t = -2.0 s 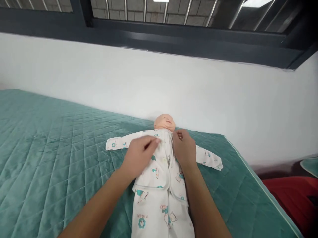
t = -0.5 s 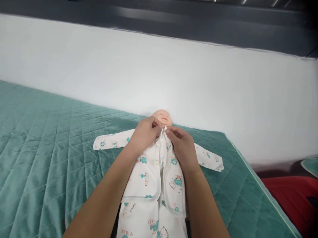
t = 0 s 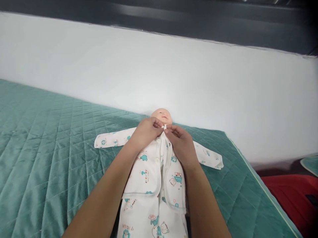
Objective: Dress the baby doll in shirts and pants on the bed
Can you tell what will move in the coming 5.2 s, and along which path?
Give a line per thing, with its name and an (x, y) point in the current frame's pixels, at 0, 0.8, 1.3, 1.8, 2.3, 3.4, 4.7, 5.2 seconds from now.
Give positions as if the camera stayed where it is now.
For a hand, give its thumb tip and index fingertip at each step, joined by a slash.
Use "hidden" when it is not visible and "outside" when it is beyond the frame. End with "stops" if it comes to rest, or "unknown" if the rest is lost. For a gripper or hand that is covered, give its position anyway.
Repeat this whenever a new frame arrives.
left hand: (163, 130)/(163, 129) (164, 130)/(168, 124) (162, 132)/(170, 130) (162, 128)/(165, 131) (162, 126)/(167, 127) (149, 134)/(152, 132) (161, 148)/(160, 146) (164, 153)/(154, 149)
right hand: (165, 129)/(165, 128) (161, 135)/(164, 128) (173, 132)/(167, 131) (173, 134)/(164, 132) (170, 132)/(163, 130) (167, 152)/(167, 149) (161, 151)/(162, 146) (157, 155)/(160, 148)

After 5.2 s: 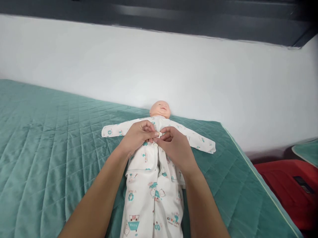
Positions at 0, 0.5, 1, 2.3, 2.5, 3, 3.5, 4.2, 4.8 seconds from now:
left hand: (163, 134)/(155, 132) (164, 135)/(158, 131) (158, 133)/(156, 133) (162, 148)/(159, 149) (163, 147)/(162, 149) (161, 147)/(159, 148) (158, 153)/(159, 151) (153, 152)/(159, 149) (152, 143)/(152, 141)
right hand: (157, 138)/(160, 133) (157, 139)/(156, 131) (159, 139)/(160, 129) (162, 143)/(172, 157) (162, 143)/(169, 158) (163, 139)/(162, 156) (163, 140)/(161, 156) (165, 138)/(164, 153) (184, 130)/(182, 141)

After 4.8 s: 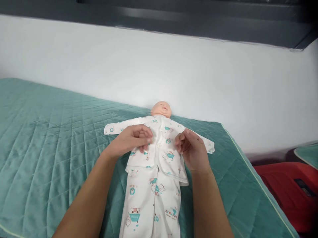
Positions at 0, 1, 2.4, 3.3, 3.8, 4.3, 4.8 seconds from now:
left hand: (153, 141)/(152, 139) (155, 132)/(163, 129) (161, 124)/(165, 116) (161, 124)/(165, 116) (162, 125)/(166, 117) (161, 124)/(166, 117) (160, 139)/(162, 126)
right hand: (184, 129)/(181, 140) (168, 133)/(163, 133) (163, 127)/(161, 119) (164, 128)/(163, 120) (163, 132)/(164, 119) unknown

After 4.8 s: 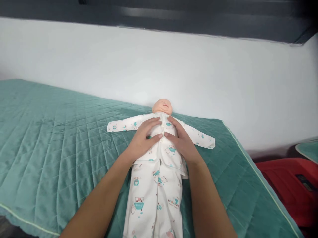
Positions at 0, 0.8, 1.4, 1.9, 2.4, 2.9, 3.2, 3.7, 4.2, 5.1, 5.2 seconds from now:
white printed baby pants: (156, 200) (156, 200) (156, 200) (156, 200) (156, 200) (156, 200) (156, 200) (152, 199) (151, 216) (156, 198) (156, 205)
left hand: (161, 134)/(163, 122) (119, 160)/(122, 150) (109, 129)/(113, 119) (107, 131)/(110, 121) (107, 133)/(109, 123) (109, 193)/(115, 176) outside/(126, 236) outside outside outside/(155, 237) outside
right hand: (165, 132)/(168, 118) (189, 191)/(188, 167) (202, 147)/(208, 139) (203, 148)/(211, 140) (203, 148)/(212, 141) (188, 201)/(198, 176) outside outside outside outside outside

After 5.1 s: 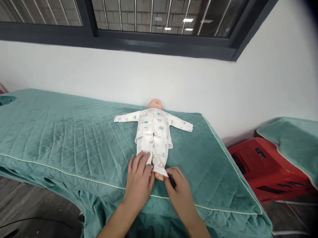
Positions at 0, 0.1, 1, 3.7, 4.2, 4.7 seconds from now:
left hand: (150, 170)/(153, 169) (150, 173)/(153, 171) (147, 183)/(142, 178) unknown
right hand: (166, 174)/(162, 173) (168, 177)/(164, 176) (173, 184)/(170, 181) unknown

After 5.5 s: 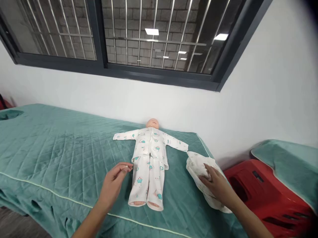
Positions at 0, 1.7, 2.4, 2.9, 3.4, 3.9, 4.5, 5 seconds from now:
crumpled cream patterned cloth: (208, 180) (205, 170) stops
left hand: (127, 166)/(132, 170) (151, 127)/(152, 131) (147, 131)/(146, 133) (148, 128)/(149, 127) (142, 122)/(144, 124) (143, 132)/(143, 133) (150, 133)/(149, 135) (151, 133)/(153, 132)
right hand: (201, 173)/(203, 165) (155, 131)/(154, 126) (155, 130)/(155, 129) (155, 130)/(154, 129) (155, 130)/(155, 130) (154, 130)/(155, 132) (153, 133)/(154, 134) (154, 134)/(154, 133)

